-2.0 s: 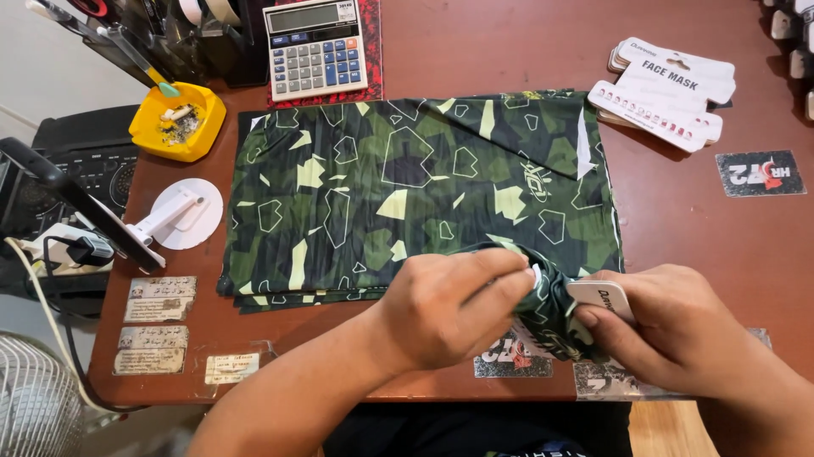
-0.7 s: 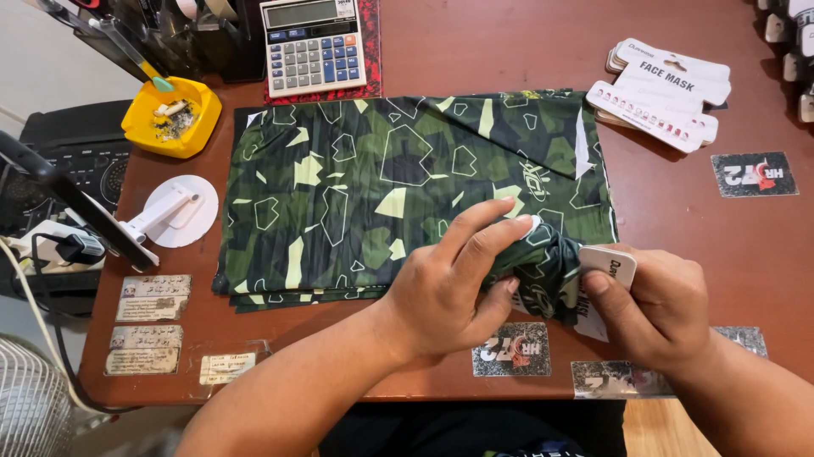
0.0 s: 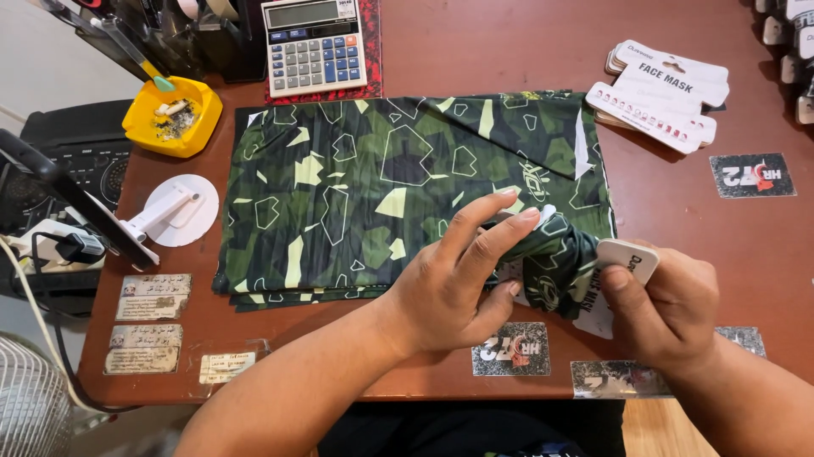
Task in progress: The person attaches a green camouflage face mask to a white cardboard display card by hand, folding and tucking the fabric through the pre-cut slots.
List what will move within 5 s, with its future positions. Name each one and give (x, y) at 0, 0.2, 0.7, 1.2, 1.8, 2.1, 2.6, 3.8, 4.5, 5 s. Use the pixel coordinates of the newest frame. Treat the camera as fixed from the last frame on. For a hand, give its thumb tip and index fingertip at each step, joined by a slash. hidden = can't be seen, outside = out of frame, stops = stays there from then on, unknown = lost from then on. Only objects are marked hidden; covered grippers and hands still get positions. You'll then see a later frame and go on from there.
white cardboard display card: (594, 282) (598, 279) (603, 279) (602, 279) (597, 277) (593, 276) (592, 276) (585, 272) stops
right hand: (615, 274)/(607, 278) (621, 270)/(611, 263) (636, 272)/(634, 292) (636, 269)/(626, 284) (629, 267)/(613, 277) (625, 266)/(610, 277) (622, 266)/(620, 294) (607, 258)/(590, 273) (606, 256)/(593, 275) (604, 255)/(591, 268)

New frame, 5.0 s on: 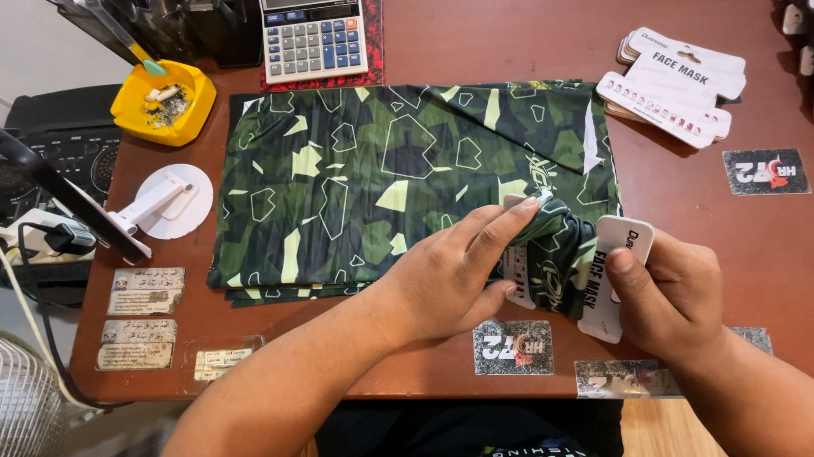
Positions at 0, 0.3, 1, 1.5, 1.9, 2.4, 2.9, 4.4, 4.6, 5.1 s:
green camouflage face mask: (557, 256) (558, 255) (572, 256) (561, 255) (564, 262) (580, 258) (565, 263) (553, 252) (544, 256) (531, 228)
white cardboard display card: (593, 269) (594, 268) (608, 271) (601, 274) (607, 281) (619, 275) (607, 276) (591, 255) (579, 258) (557, 244)
left hand: (504, 285)/(528, 207) (506, 285)/(529, 207) (514, 278)/(538, 211) (524, 300)/(525, 183) (538, 302)/(531, 177) (538, 285)/(561, 208) (542, 293)/(566, 229) (528, 264)/(545, 208) (522, 257)/(498, 172) (514, 253)/(501, 220)
right hand: (618, 254)/(602, 266) (621, 252)/(620, 283) (646, 252)/(620, 257) (640, 257)/(612, 260) (653, 269)/(638, 295) (681, 264)/(670, 300) (661, 265)/(626, 246) (618, 211)/(608, 244) (600, 220)/(583, 234) (581, 232)/(568, 220)

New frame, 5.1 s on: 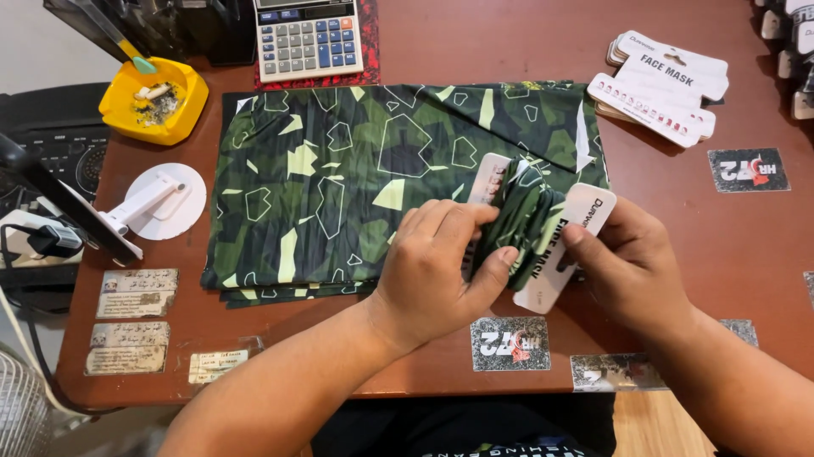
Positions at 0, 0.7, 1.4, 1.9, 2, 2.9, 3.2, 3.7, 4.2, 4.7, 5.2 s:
green camouflage face mask: (521, 226) (509, 233) (489, 226) (503, 235) (500, 236) (489, 256) (492, 252) (517, 252) (541, 237) (536, 237) (527, 215)
white cardboard display card: (547, 241) (473, 251) (518, 235) (537, 236) (534, 236) (523, 259) (527, 242) (541, 223) (562, 181) (567, 182) (562, 167)
left hand: (506, 250)/(493, 218) (472, 238)/(483, 206) (478, 217)/(465, 215) (480, 230)/(479, 228) (474, 224)/(474, 215) (463, 212)/(487, 185) (470, 216)/(476, 183) (513, 219)/(504, 191) (532, 205)/(531, 185) (524, 212)/(528, 185) (494, 216)/(515, 188)
right hand: (569, 229)/(557, 218) (572, 288)/(558, 234) (583, 247)/(562, 166) (558, 242)/(544, 190) (555, 243)/(556, 177) (548, 274)/(517, 262) (535, 252)/(522, 230) (541, 232)/(540, 204) (556, 205)/(557, 212) (541, 215)/(539, 234) (527, 206)/(529, 217)

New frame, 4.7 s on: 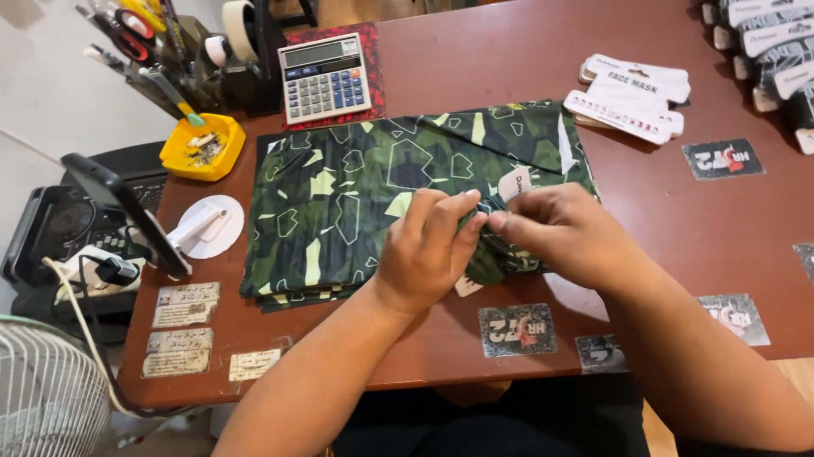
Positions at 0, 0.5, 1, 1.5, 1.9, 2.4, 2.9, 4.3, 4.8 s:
green camouflage face mask: (496, 241) (483, 222) (485, 213) (468, 217) (485, 213) (484, 217) (475, 220) (466, 208) (460, 207)
white cardboard display card: (514, 190) (504, 178) (504, 164) (482, 176) (494, 175) (492, 175) (506, 188) (484, 173) (486, 177)
left hand: (476, 218)/(475, 196) (453, 225)/(466, 200) (460, 223)/(450, 184) (456, 219)/(444, 183) (468, 229)/(448, 212) (479, 234)/(453, 229) (470, 231)/(436, 213) (440, 202)/(435, 200) (456, 215)/(442, 206)
right hand: (503, 222)/(506, 240) (485, 215)/(487, 225) (494, 196)/(488, 199) (465, 219)/(474, 235) (493, 197)/(498, 213) (491, 203)/(484, 206) (477, 251)/(491, 256) (479, 230)/(487, 235) (472, 218)/(473, 209)

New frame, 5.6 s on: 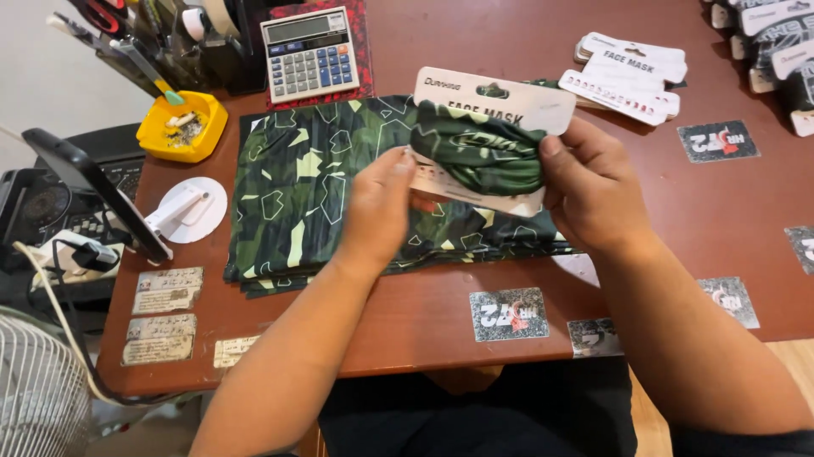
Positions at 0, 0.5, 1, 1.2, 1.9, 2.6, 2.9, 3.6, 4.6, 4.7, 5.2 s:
green camouflage face mask: (481, 152) (479, 177) (464, 169) (459, 178) (462, 180) (478, 169) (481, 168) (461, 182) (439, 193) stops
white cardboard display card: (486, 133) (464, 149) (437, 137) (427, 145) (424, 152) (459, 146) (459, 147) (426, 162) (416, 162) (417, 160) (408, 172)
left hand: (405, 161)/(422, 155) (465, 202)/(470, 173) (434, 172)/(444, 158) (444, 181)/(444, 173) (451, 184)/(436, 185) (440, 184)/(436, 170) (442, 193)/(438, 178) (461, 203)/(442, 202) (432, 182)/(442, 192) (423, 182)/(437, 189) (455, 212)/(431, 221)
right hand: (546, 134)/(528, 134) (505, 169)/(499, 157) (495, 186)/(488, 144) (494, 182)/(477, 148) (495, 185)/(470, 145) (512, 166)/(505, 123) (514, 164)/(506, 124) (506, 183)/(474, 152) (459, 194)/(459, 170) (465, 194)/(461, 172) (463, 197)/(454, 176)

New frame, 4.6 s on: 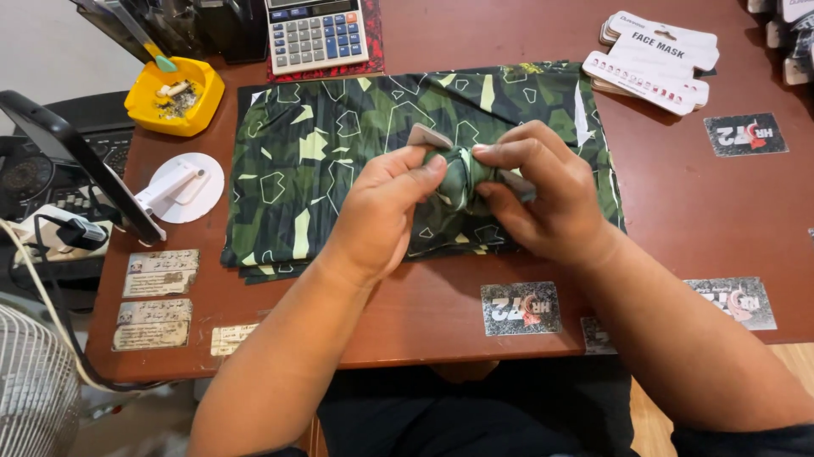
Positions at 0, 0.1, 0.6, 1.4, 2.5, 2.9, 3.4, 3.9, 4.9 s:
green camouflage face mask: (458, 178) (458, 181) (453, 182) (469, 184) (448, 186) (446, 176) (463, 180) (467, 212) (468, 210)
white cardboard display card: (434, 142) (434, 140) (425, 154) (440, 145) (435, 150) (438, 183) (426, 161) (506, 199) (496, 207)
left hand: (452, 166)/(463, 176) (441, 165)/(456, 173) (474, 199)/(445, 208) (461, 200)/(449, 179) (450, 182)/(452, 183) (445, 174)/(461, 182) (435, 182)/(470, 182) (452, 184)/(463, 191) (460, 185)/(444, 170)
right hand: (478, 179)/(480, 153) (484, 179)/(481, 156) (483, 183)/(475, 159) (487, 198)/(469, 153) (468, 212)/(473, 207) (447, 221)/(472, 216) (467, 214)/(467, 208) (494, 204)/(486, 178) (492, 216)/(479, 141)

